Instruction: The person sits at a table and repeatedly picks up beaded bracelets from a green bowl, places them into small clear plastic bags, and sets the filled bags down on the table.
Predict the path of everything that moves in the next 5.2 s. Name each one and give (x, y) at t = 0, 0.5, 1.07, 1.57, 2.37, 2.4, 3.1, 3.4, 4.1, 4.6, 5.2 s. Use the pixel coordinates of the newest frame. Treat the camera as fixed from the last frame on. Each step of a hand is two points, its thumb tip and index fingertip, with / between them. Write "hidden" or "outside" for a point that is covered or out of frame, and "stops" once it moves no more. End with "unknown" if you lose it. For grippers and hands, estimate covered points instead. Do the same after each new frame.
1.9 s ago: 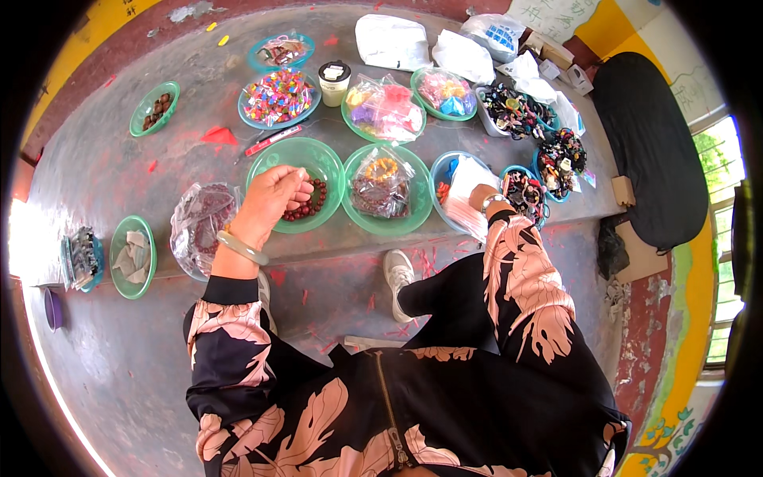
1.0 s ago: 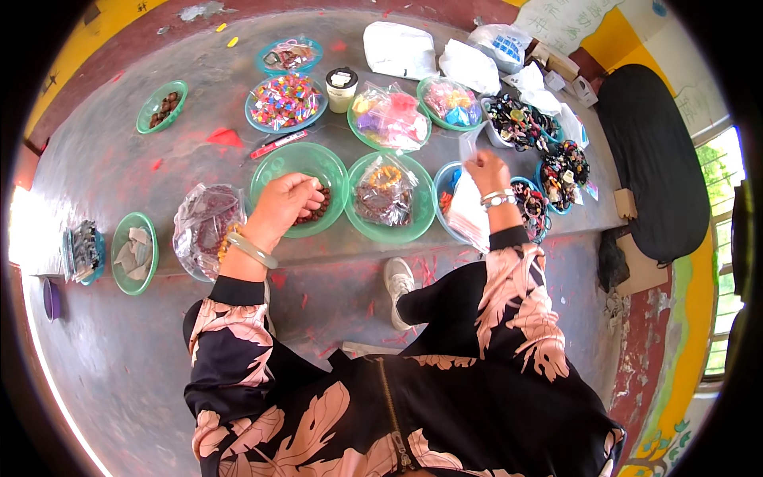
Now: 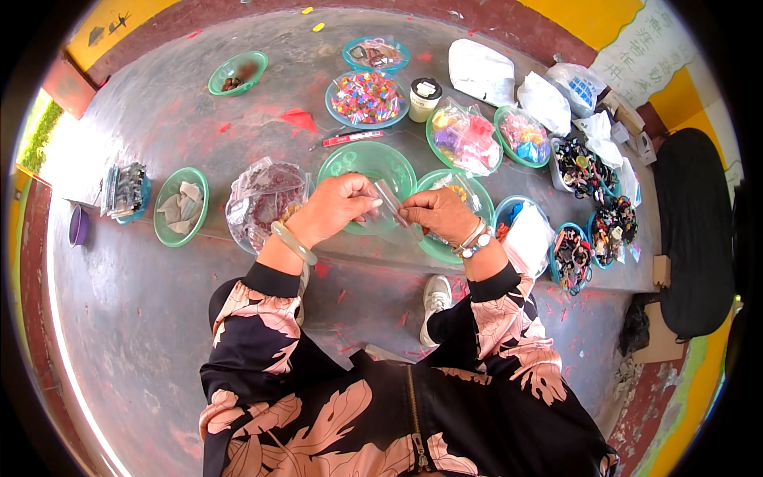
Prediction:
small clear zip bag: (389, 210) (383, 191) (376, 181) (375, 190) (375, 188) (375, 188) (382, 200) (374, 206) (364, 199) (302, 167) (308, 174)
left hand: (376, 201)/(374, 202) (373, 189)/(368, 186) (374, 189)/(380, 191) (376, 193)/(381, 196) (378, 200)/(382, 202) (378, 200)/(382, 202) (365, 191)/(366, 193) (367, 195)/(361, 192) (346, 181)/(344, 177) (274, 146)/(273, 154) (284, 152)/(279, 161)
right hand: (401, 210)/(402, 217) (405, 193)/(407, 199) (380, 202)/(389, 204) (382, 206)/(391, 205) (389, 202)/(389, 204) (389, 202)/(390, 205) (403, 192)/(401, 193) (392, 201)/(395, 200) (385, 181)/(387, 180) (376, 197)/(373, 191) (389, 200)/(386, 194)

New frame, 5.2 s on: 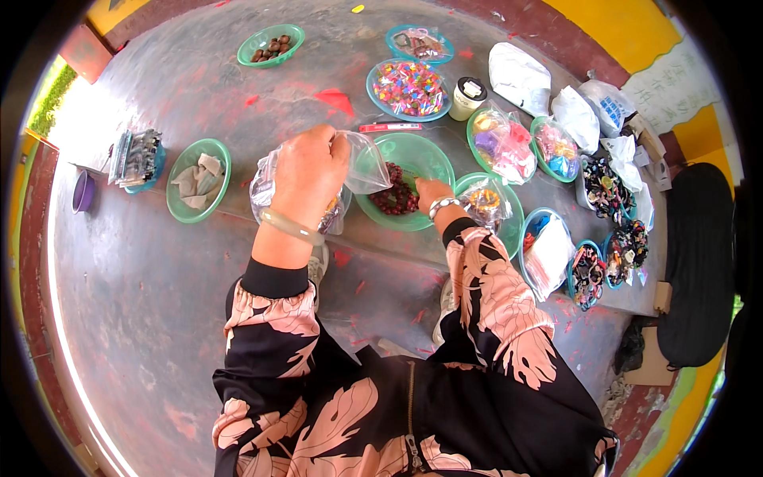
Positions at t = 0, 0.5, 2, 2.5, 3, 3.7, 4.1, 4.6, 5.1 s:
small clear zip bag: (362, 163) (390, 189) (416, 203) (419, 180) (369, 172) (351, 161) (353, 166) (357, 197) (412, 206)
dark red bead bracelet: (399, 191) (459, 158) (416, 211) (401, 182) (368, 181) (348, 167) (349, 178) (357, 194) (404, 202)
dark red bead bracelet: hidden hidden hidden hidden (395, 190) (388, 180) (426, 165) (484, 178) (459, 186)
left hand: (339, 136)/(330, 144) (372, 158)/(363, 167) (408, 180)/(403, 193) (402, 146)/(406, 155) (348, 138)/(352, 138) (328, 124)/(331, 122) (333, 130)/(336, 127) (352, 157)/(348, 155) (406, 174)/(399, 183)
right hand: (422, 196)/(420, 189) (480, 148)/(481, 141) (425, 198)/(430, 183) (424, 209)/(433, 165) (416, 180)/(411, 171) (391, 195)/(387, 189) (430, 160)/(432, 154) (491, 169)/(490, 163) (472, 181)/(471, 168)

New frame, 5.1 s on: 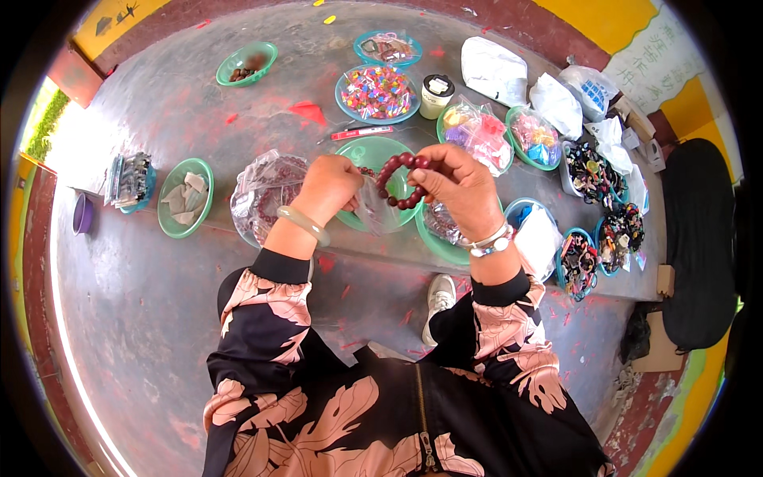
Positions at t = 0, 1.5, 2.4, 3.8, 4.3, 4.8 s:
small clear zip bag: (373, 205) (380, 203) (373, 173) (391, 169) (395, 162) (411, 176)
dark red bead bracelet: (365, 203) (371, 208) (359, 200) (382, 178) (378, 173) (394, 196)
dark red bead bracelet: (404, 180) (380, 207) (369, 201) (396, 173) (405, 164) (413, 188)
left hand: (364, 175)/(359, 184) (376, 177)/(378, 187) (330, 122)/(338, 116) (363, 156)/(360, 161) (361, 153)/(366, 153) (391, 175)/(394, 165)
right hand: (417, 174)/(417, 161) (398, 191)/(391, 173) (394, 180)/(387, 176) (424, 155)/(398, 145) (431, 153)/(411, 142) (432, 155)/(412, 151)

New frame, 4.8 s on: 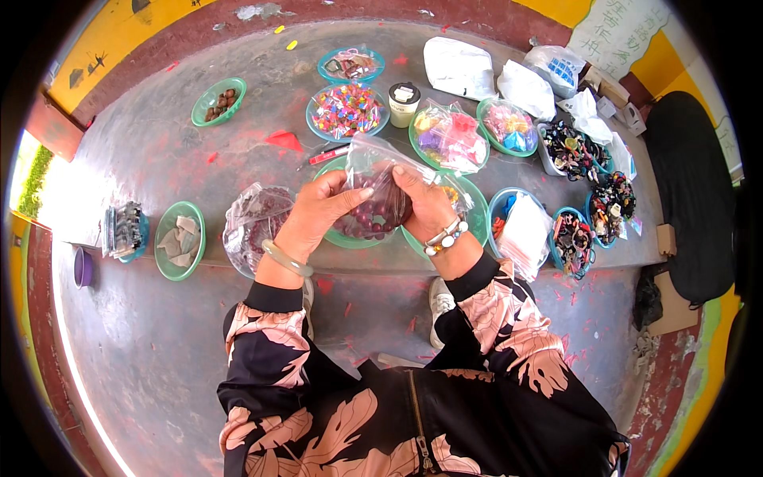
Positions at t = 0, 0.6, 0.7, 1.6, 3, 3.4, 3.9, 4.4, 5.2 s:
small clear zip bag: (379, 191) (384, 213) (390, 215) (439, 217) (453, 215) stops
dark red bead bracelet: (367, 212) (379, 228) (389, 234) (438, 232) (452, 240) (452, 240) (452, 240) hidden hidden
dark red bead bracelet: (381, 203) (392, 223) (402, 227) (445, 228) (458, 236) (458, 236) (458, 236) hidden hidden
small clear zip bag: hidden hidden hidden hidden hidden hidden (541, 178) (405, 209) (370, 206)
left hand: (363, 192)/(366, 182) (349, 168)/(369, 173) (336, 162)/(363, 167) (325, 163)/(349, 177) (344, 168)/(357, 177) (342, 171)/(353, 180) (355, 176)/(365, 184) (380, 203)/(385, 202) (364, 199)/(364, 201)
right hand: (400, 166)/(381, 166) (397, 193)/(379, 196) (411, 182)/(391, 193) (460, 201)/(460, 215) (520, 233)/(522, 235) (531, 221)/(532, 224) (540, 185)/(536, 185) (410, 212)/(411, 218) (369, 217)/(382, 214)

